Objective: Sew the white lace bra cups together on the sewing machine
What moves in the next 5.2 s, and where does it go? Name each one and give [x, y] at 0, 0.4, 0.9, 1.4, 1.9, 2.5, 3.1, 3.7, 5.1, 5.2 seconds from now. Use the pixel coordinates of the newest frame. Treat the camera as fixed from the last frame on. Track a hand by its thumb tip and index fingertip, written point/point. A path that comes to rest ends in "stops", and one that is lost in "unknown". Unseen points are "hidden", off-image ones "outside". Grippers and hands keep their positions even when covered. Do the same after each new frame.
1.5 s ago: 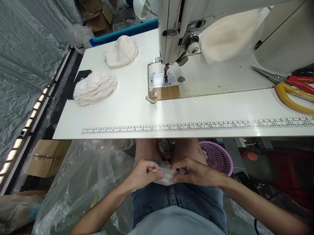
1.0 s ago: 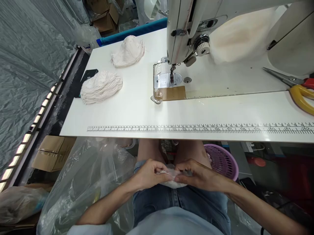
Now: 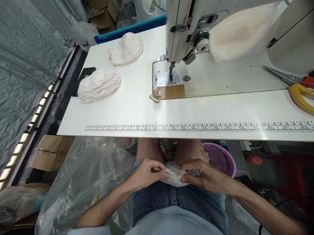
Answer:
white lace bra cup with mesh lining: [174, 176] [171, 175] [175, 178] [174, 180] [174, 179] [173, 177] [161, 166] [172, 174] stops
left hand: [171, 176]/[170, 175] [172, 175]/[170, 175] [174, 175]/[171, 179] [177, 178]/[173, 182] [175, 176]/[173, 182] [175, 181]/[172, 179] [174, 191]/[178, 186] [154, 166]/[166, 167] [160, 176]/[163, 179] [160, 176]/[163, 177]
right hand: [180, 179]/[181, 183] [174, 178]/[178, 181] [181, 181]/[183, 185] [175, 180]/[178, 182] [177, 183]/[177, 184] [177, 180]/[177, 182] [176, 164]/[170, 168] [182, 171]/[177, 181] [178, 173]/[180, 176] [178, 173]/[181, 176]

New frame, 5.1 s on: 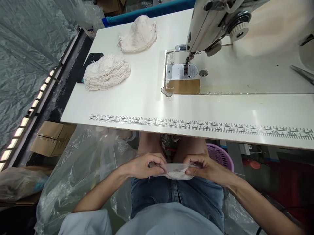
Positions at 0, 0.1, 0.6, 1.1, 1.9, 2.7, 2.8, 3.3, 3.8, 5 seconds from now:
white lace bra cup with mesh lining: [177, 171] [176, 172] [173, 174] [174, 176] [172, 176] [172, 179] [173, 178] stops
left hand: [165, 172]/[168, 175] [165, 171]/[167, 173] [162, 171]/[165, 172] [168, 180]/[170, 175] [166, 179]/[165, 176] [173, 186]/[171, 179] [174, 184]/[171, 179] [171, 185]/[165, 180] [171, 184]/[160, 179] [172, 180]/[171, 180]
right hand: [184, 171]/[184, 173] [184, 170]/[186, 173] [184, 173]/[184, 175] [180, 180]/[179, 178] [178, 172]/[180, 180] [174, 180]/[174, 183] [176, 181]/[175, 182] [179, 178]/[180, 178] [176, 178]/[176, 178] [177, 176]/[180, 179]

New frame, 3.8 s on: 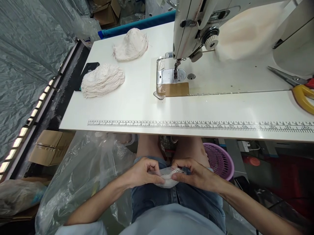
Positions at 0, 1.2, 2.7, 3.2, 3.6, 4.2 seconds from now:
left hand: [168, 184]/[158, 180] [169, 179]/[168, 179] [175, 179]/[168, 177] [174, 179]/[168, 177] [172, 181]/[168, 179] [170, 183]/[169, 180]

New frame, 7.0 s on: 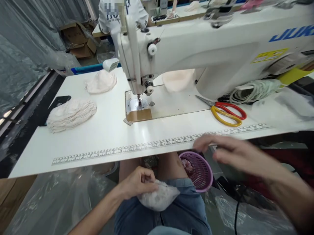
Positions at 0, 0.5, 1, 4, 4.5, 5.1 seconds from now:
white lace bra cup with mesh lining: [159, 196] [153, 197] [151, 202] [150, 203] [150, 203] [152, 201]
scissors with red and yellow handles: [218, 108] [205, 140] [187, 182] [173, 194] [170, 193] [172, 189]
left hand: [163, 190]/[152, 190] [155, 190]/[149, 191] [155, 194]/[154, 195] [156, 195]/[152, 198] [157, 196]/[152, 198] [153, 194]/[155, 192]

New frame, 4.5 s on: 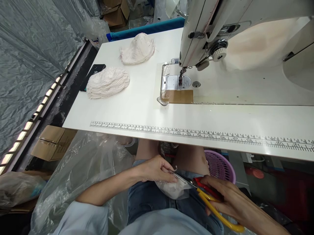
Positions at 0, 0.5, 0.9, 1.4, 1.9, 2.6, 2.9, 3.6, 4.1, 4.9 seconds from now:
white lace bra cup with mesh lining: [173, 187] [173, 185] [174, 185] [175, 187] [174, 186] [173, 186] [173, 184] [169, 176] [139, 158] [136, 44]
scissors with red and yellow handles: [200, 188] [202, 185] [202, 188] [202, 188] [204, 184] [191, 176] [193, 176] outside stops
left hand: [184, 184]/[175, 183] [178, 181]/[177, 178] [179, 182]/[179, 180] [182, 185]/[180, 184] [180, 184]/[179, 181] [178, 185]/[175, 184] [177, 187]/[175, 185] [172, 178]/[173, 173] [127, 164]/[136, 154] [120, 33]/[114, 22]
right hand: [202, 201]/[198, 192] [206, 196]/[200, 186] [208, 203]/[198, 181] [205, 201]/[197, 186] [204, 197]/[200, 183] [184, 183]/[191, 177] [190, 184]/[193, 177] unknown

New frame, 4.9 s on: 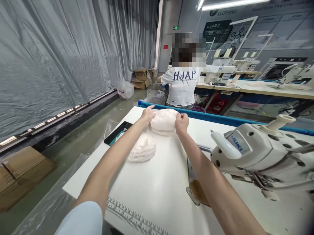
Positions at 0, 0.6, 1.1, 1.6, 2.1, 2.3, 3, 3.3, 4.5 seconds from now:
white lace cup piece: hidden [138, 144] [140, 145] [134, 143] [131, 139] [115, 150] [186, 207] [192, 205] [224, 198]
white lace cup piece: hidden hidden [149, 140] [145, 138] [150, 143] outside [233, 223] [236, 222] [244, 211]
left hand: [159, 114]/[155, 105] [146, 146]/[149, 147] [143, 143]/[145, 144] [138, 135]/[137, 134] [123, 123]/[123, 125] [110, 138]/[109, 135] outside [200, 234]/outside unknown
right hand: [177, 113]/[178, 113] [156, 137]/[155, 140] [151, 142]/[150, 139] [149, 140]/[148, 142] [171, 146]/[165, 143] unknown

